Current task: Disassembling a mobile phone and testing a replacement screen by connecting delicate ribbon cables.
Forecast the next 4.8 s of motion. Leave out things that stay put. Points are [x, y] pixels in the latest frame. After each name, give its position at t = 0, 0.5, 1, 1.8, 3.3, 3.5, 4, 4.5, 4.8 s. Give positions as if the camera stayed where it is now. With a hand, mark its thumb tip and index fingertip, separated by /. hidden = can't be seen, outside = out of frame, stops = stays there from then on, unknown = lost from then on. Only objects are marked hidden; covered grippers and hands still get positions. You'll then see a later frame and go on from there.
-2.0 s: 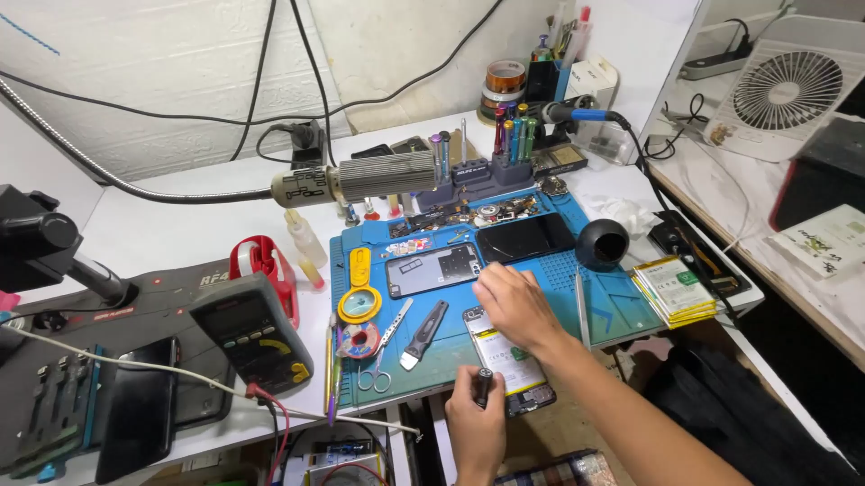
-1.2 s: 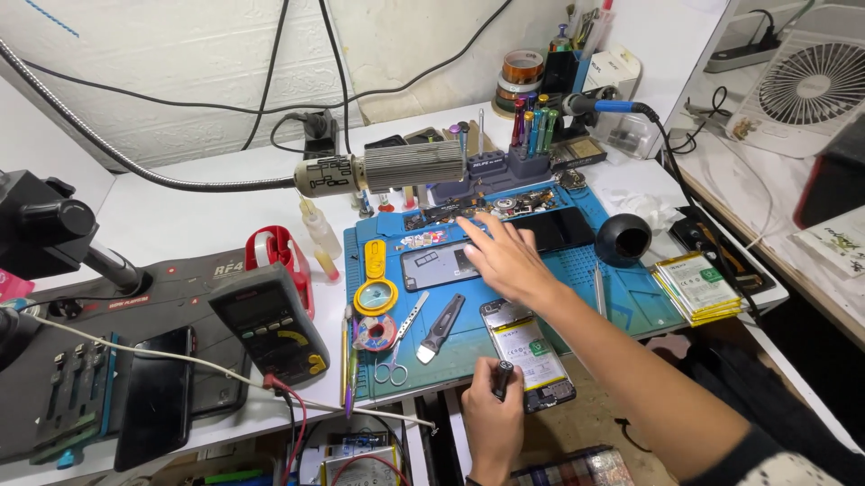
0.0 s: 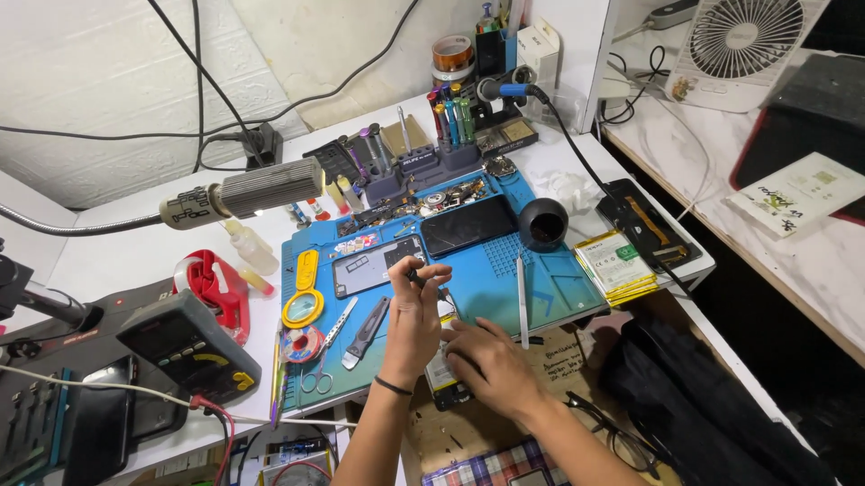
dark precision screwdriver: [420, 281] [424, 281] [430, 282] [440, 280] [443, 280] [442, 280] hidden hidden hidden
left hand: [432, 280]/[425, 268] [435, 284]/[430, 272] [439, 283]/[433, 271] [457, 285]/[441, 272] [442, 285]/[441, 278] [443, 285]/[442, 279] [437, 294]/[452, 275] [461, 284]/[442, 273] [456, 284]/[439, 273]

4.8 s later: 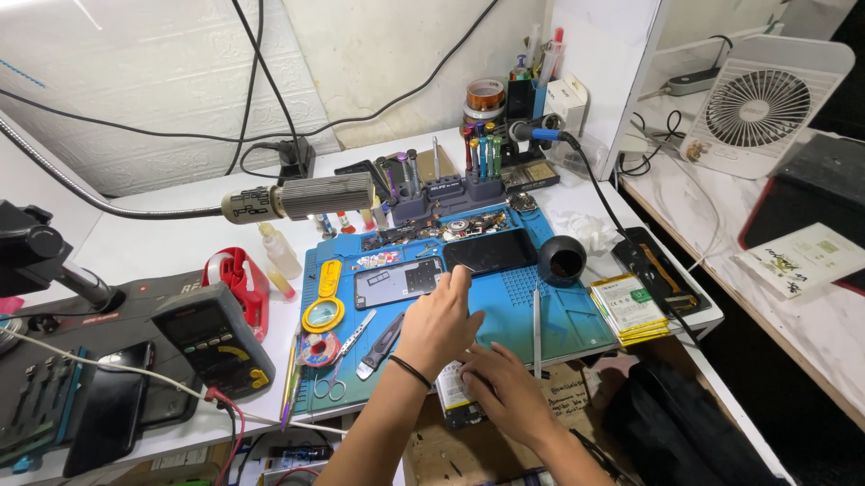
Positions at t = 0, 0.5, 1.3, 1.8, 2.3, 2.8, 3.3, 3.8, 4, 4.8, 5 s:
dark precision screwdriver: hidden hidden [420, 340] [395, 333] [419, 402] [420, 401] [416, 400] [415, 402] [370, 387] [400, 299] [401, 300]
left hand: [473, 307]/[459, 295] [460, 303]/[463, 299] [428, 332]/[412, 324] [398, 323]/[387, 310] [433, 389]/[432, 417] [435, 389]/[439, 409] [432, 386]/[424, 417] [432, 387]/[427, 416] [384, 378]/[396, 371] [406, 294]/[396, 288] [407, 295]/[399, 288]
right hand: [465, 374]/[458, 376] [464, 374]/[457, 377] [460, 368]/[455, 356] [469, 369]/[454, 352] [468, 355]/[449, 350] [423, 310]/[426, 312] [395, 263]/[393, 248] [454, 369]/[445, 365] stops

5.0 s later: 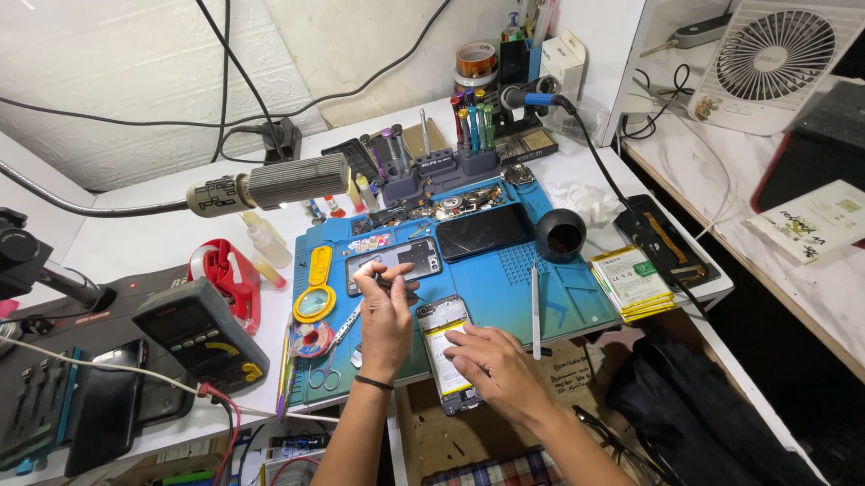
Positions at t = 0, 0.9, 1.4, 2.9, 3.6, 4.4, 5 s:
left hand: [399, 280]/[391, 274] [412, 279]/[403, 272] [422, 276]/[408, 268] [434, 275]/[408, 268] [438, 273]/[411, 257] [436, 276]/[413, 261] [438, 276]/[407, 257]

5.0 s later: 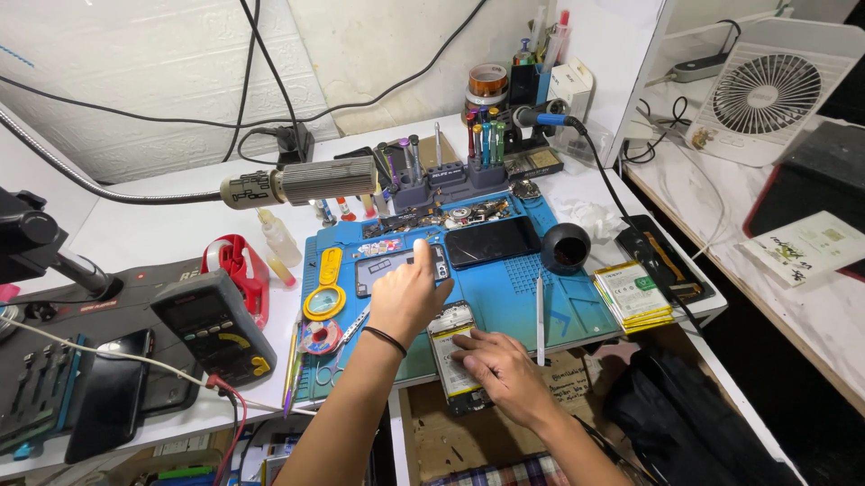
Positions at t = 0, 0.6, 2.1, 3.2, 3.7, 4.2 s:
dark precision screwdriver: hidden [436, 266] [399, 349] [385, 299] [405, 294] [416, 287]
left hand: [451, 281]/[422, 261] [442, 272]/[430, 267] [418, 340]/[422, 350] [397, 296]/[382, 287] [413, 294]/[403, 282] [431, 289]/[413, 277]
right hand: [467, 358]/[449, 356] [468, 358]/[450, 356] [470, 349]/[461, 336] [469, 357]/[459, 345] [471, 357]/[462, 342] [468, 355]/[466, 362]

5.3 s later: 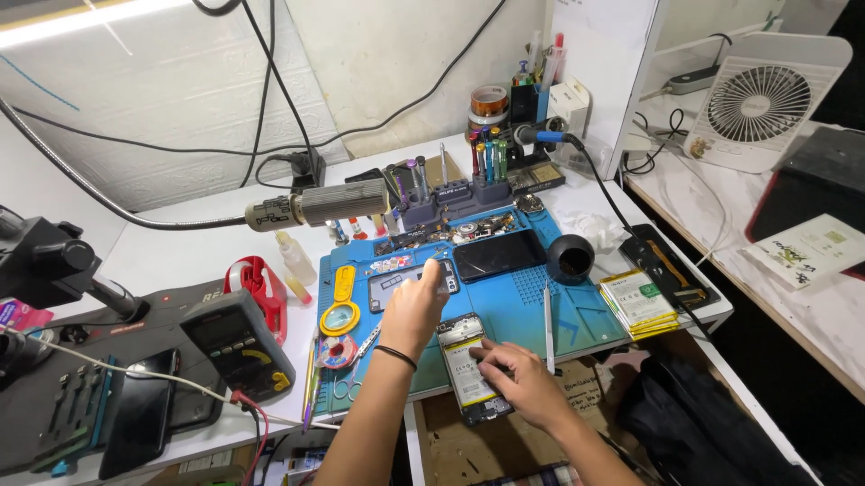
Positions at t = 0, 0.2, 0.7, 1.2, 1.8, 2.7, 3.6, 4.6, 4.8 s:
dark precision screwdriver: hidden hidden hidden hidden hidden hidden [445, 331] [425, 389] [441, 397]
left hand: [439, 290]/[433, 282] [445, 292]/[431, 287] [461, 292]/[434, 290] [441, 297]/[414, 274] [441, 301]/[423, 287] [430, 289]/[434, 285] [448, 330]/[437, 320] [444, 377]/[442, 408] [456, 386]/[454, 418]
right hand: [479, 367]/[479, 378] [479, 367]/[478, 376] [479, 367]/[480, 378] [480, 368]/[470, 360] [479, 369]/[470, 368] [478, 369]/[475, 373] [482, 358]/[471, 350] stops

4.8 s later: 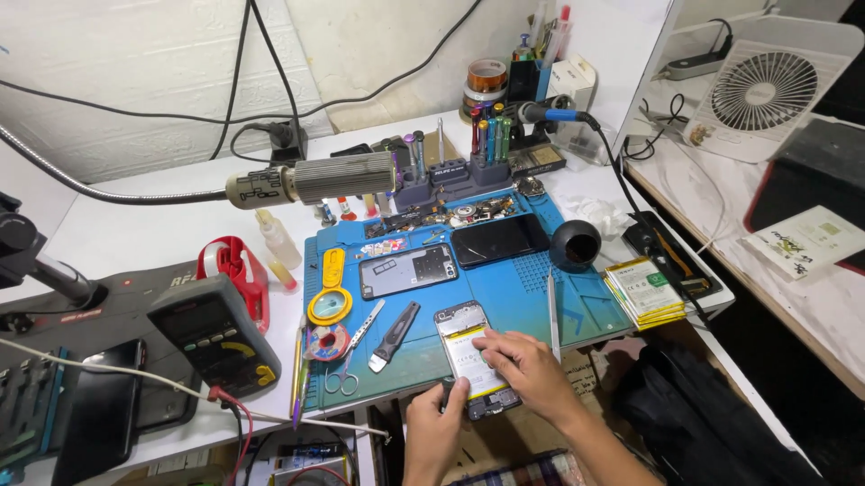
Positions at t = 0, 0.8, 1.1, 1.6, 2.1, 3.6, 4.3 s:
dark precision screwdriver: [447, 393] [448, 389] [448, 388] [447, 392] [401, 310] [456, 279] [493, 275]
left hand: [464, 381]/[462, 414] [466, 375]/[458, 408] [465, 373]/[456, 409] [462, 379]/[448, 413] [408, 310]/[408, 304] [469, 278]/[464, 268] [483, 287]/[503, 276]
right hand: [486, 356]/[476, 341] [406, 260]/[413, 259] [426, 252]/[420, 245] [480, 373]/[467, 355] [499, 363]/[475, 365] [512, 361]/[482, 369] [513, 357]/[485, 369]

